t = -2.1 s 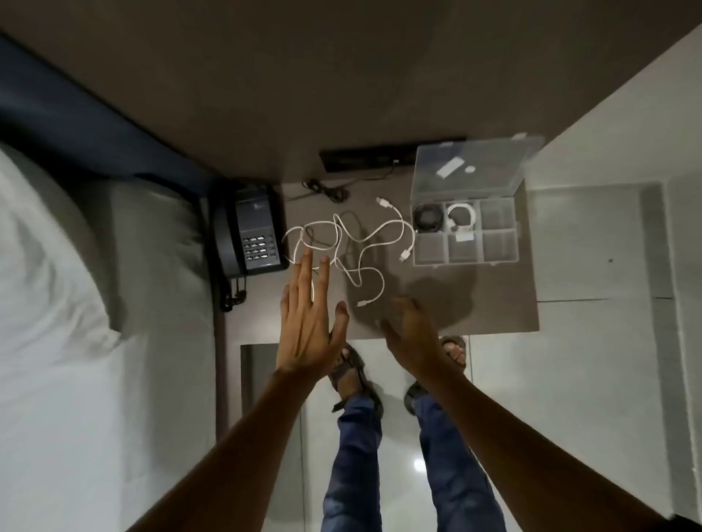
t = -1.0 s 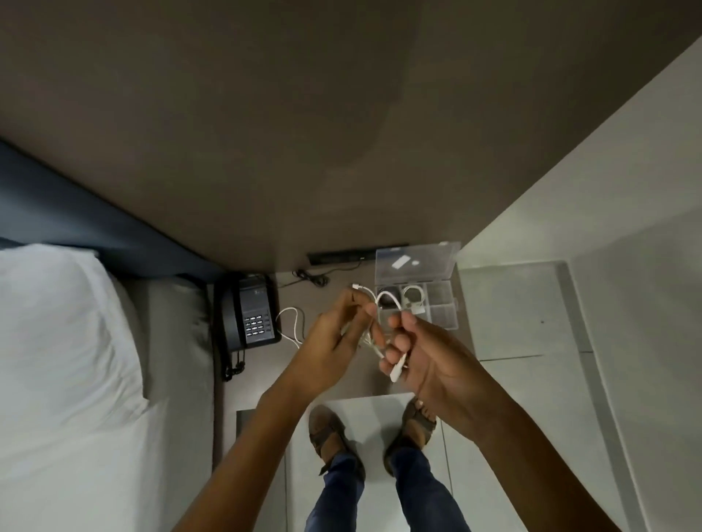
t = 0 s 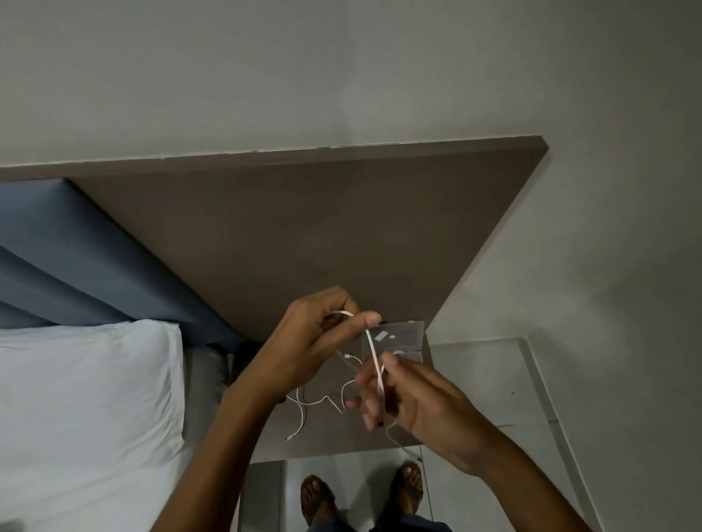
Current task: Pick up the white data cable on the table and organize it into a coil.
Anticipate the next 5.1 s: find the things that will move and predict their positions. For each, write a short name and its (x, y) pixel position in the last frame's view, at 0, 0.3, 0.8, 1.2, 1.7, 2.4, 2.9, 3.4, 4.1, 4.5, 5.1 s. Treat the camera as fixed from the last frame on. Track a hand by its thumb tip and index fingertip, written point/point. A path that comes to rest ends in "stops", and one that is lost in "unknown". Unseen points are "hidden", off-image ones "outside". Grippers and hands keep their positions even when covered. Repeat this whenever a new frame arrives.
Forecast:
white data cable: (376, 362) (411, 374) (399, 334) (407, 357) (402, 334) (437, 299) (366, 372) (411, 331) (396, 344) (394, 344) (406, 350)
left hand: (372, 313)/(350, 335) (393, 328)/(391, 361) (375, 313)/(340, 348) (392, 310)/(364, 361) (374, 340)/(376, 344) (375, 369)/(383, 394) (357, 321)/(345, 348) (369, 370)/(394, 372) (367, 348)/(374, 331) (373, 344)/(372, 333) (415, 371)/(417, 337)
right hand: (386, 355)/(359, 378) (406, 307)/(383, 294) (381, 339)/(355, 361) (416, 288)/(423, 301) (397, 314)/(372, 345) (440, 267)/(405, 268) (359, 361)/(372, 425) (422, 284)/(425, 301) (399, 315)/(356, 301) (389, 318)/(350, 304) (402, 322)/(364, 310)

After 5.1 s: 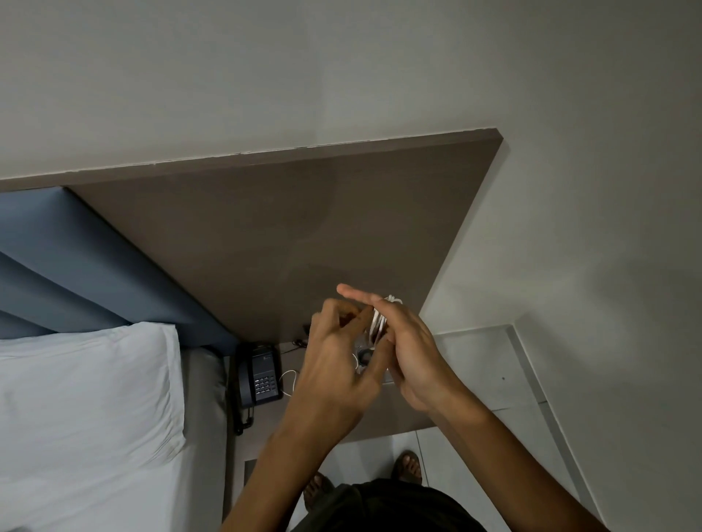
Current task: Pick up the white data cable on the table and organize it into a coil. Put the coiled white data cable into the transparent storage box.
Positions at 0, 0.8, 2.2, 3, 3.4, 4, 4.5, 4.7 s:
white data cable: (381, 318) (376, 325) (350, 349) (397, 345) (408, 348) stops
left hand: (389, 336)/(390, 308) (375, 336)/(362, 313) (333, 343)/(342, 329) (382, 346)/(381, 339) (399, 350)/(397, 345) (399, 345)/(398, 347) (398, 355)/(397, 354) (396, 358)/(395, 352)
right hand: (377, 296)/(343, 287) (369, 301)/(342, 307) (356, 316)/(347, 341) (413, 343)/(410, 344) (420, 345)/(416, 345) (414, 352)/(412, 350) stops

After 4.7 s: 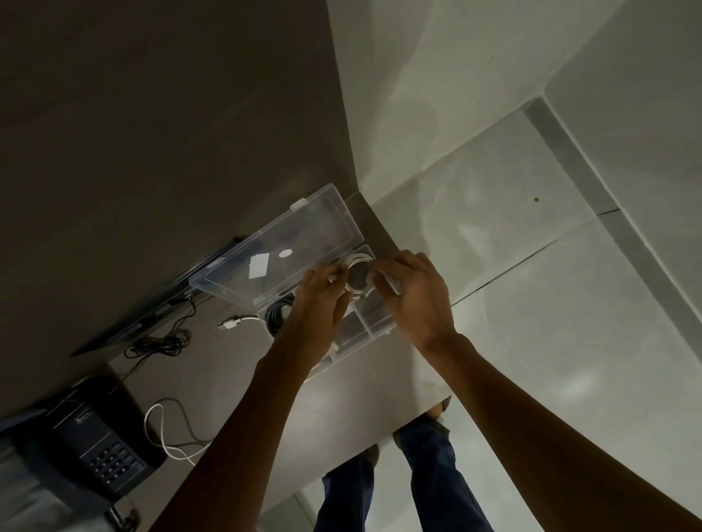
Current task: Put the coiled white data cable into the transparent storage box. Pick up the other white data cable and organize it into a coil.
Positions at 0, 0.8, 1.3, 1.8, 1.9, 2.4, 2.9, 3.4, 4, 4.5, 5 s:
white data cable: (181, 450) (181, 450) (181, 450) (181, 450) (181, 450) (210, 447) (106, 506) hidden hidden hidden hidden
left hand: (346, 292)/(340, 277) (356, 295)/(347, 279) (358, 292)/(350, 280) (352, 295)/(350, 278) (348, 299)/(343, 285) (262, 368)/(259, 367) (209, 424)/(220, 472) unknown
right hand: (375, 276)/(379, 265) (356, 282)/(369, 261) (356, 287)/(366, 253) (355, 300)/(366, 258) (360, 304)/(371, 262) (336, 325)/(332, 291) (244, 461)/(201, 406) unknown

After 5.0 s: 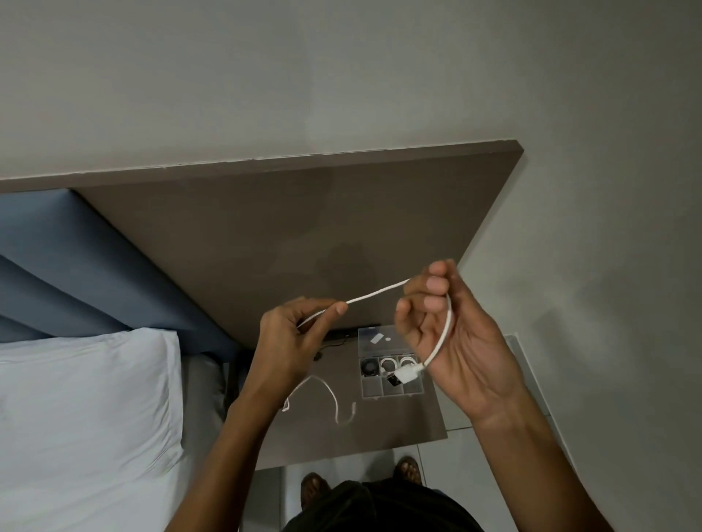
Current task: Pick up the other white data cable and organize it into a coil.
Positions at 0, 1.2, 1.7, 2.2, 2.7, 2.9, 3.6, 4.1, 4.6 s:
white data cable: (397, 285) (405, 262) (355, 300) (396, 275) (399, 257) (411, 259) (357, 331) (361, 325) (351, 330)
left hand: (338, 310)/(343, 308) (376, 319)/(381, 342) (364, 275)/(344, 308) (353, 310)/(356, 324) (370, 324)/(383, 350) (353, 324)/(368, 334) (363, 334)/(377, 339) (349, 335)/(368, 325) (343, 334)/(357, 323)
right hand: (434, 267)/(413, 268) (408, 258)/(387, 239) (372, 298)/(370, 327) (386, 288)/(361, 302) (431, 236)/(419, 223) (404, 261)/(372, 264) (376, 290)/(388, 324) (384, 288)/(392, 318) (364, 296)/(356, 325)

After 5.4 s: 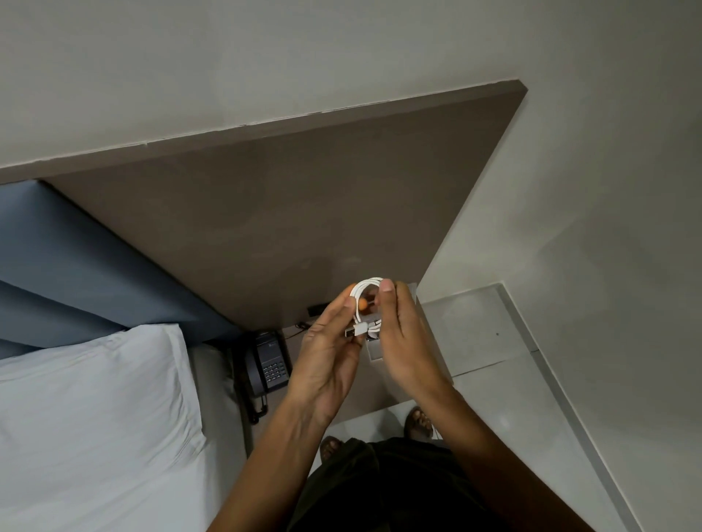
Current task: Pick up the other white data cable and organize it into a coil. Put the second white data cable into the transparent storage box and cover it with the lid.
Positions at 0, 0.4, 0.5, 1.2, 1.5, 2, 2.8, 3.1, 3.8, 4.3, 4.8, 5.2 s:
white data cable: (367, 307) (388, 320) (401, 321) (423, 332) (418, 337) (415, 343) (413, 347) (413, 347) (413, 342) stops
transparent storage box with hinged lid: (378, 335) (378, 335) (378, 335) (378, 335) (378, 335) (378, 335) (378, 335) (378, 335) (378, 335) (403, 308) (405, 322) (407, 320)
left hand: (353, 305)/(364, 292) (378, 325)/(383, 308) (391, 327)/(397, 311) (422, 332)/(420, 329) (412, 337)/(414, 331) (409, 340)/(408, 334) (405, 346)/(407, 336) (409, 342)/(407, 338) (412, 344)/(405, 336) (386, 309)/(375, 295) (388, 333)/(385, 329) (387, 358)/(390, 349)
right hand: (386, 284)/(368, 296) (410, 301)/(401, 306) (418, 306)/(411, 310) (439, 324)/(434, 322) (430, 333)/(429, 331) (425, 339)/(427, 330) (421, 338)/(422, 339) (423, 342)/(424, 337) (421, 340)/(423, 338) (422, 339)/(427, 334) (423, 340)/(426, 335) (420, 344)/(422, 331)

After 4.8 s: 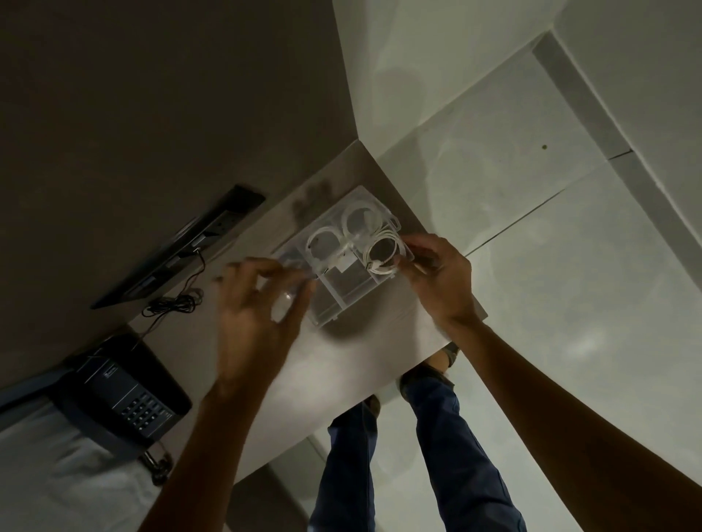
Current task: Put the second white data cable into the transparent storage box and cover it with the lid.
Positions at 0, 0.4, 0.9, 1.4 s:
left hand: (307, 290)/(297, 281) (335, 322)/(336, 298) (333, 319)/(331, 292) (331, 314)/(325, 286)
right hand: (400, 257)/(406, 240) (395, 271)/(393, 238) (409, 269)/(396, 232) (399, 278)/(384, 237)

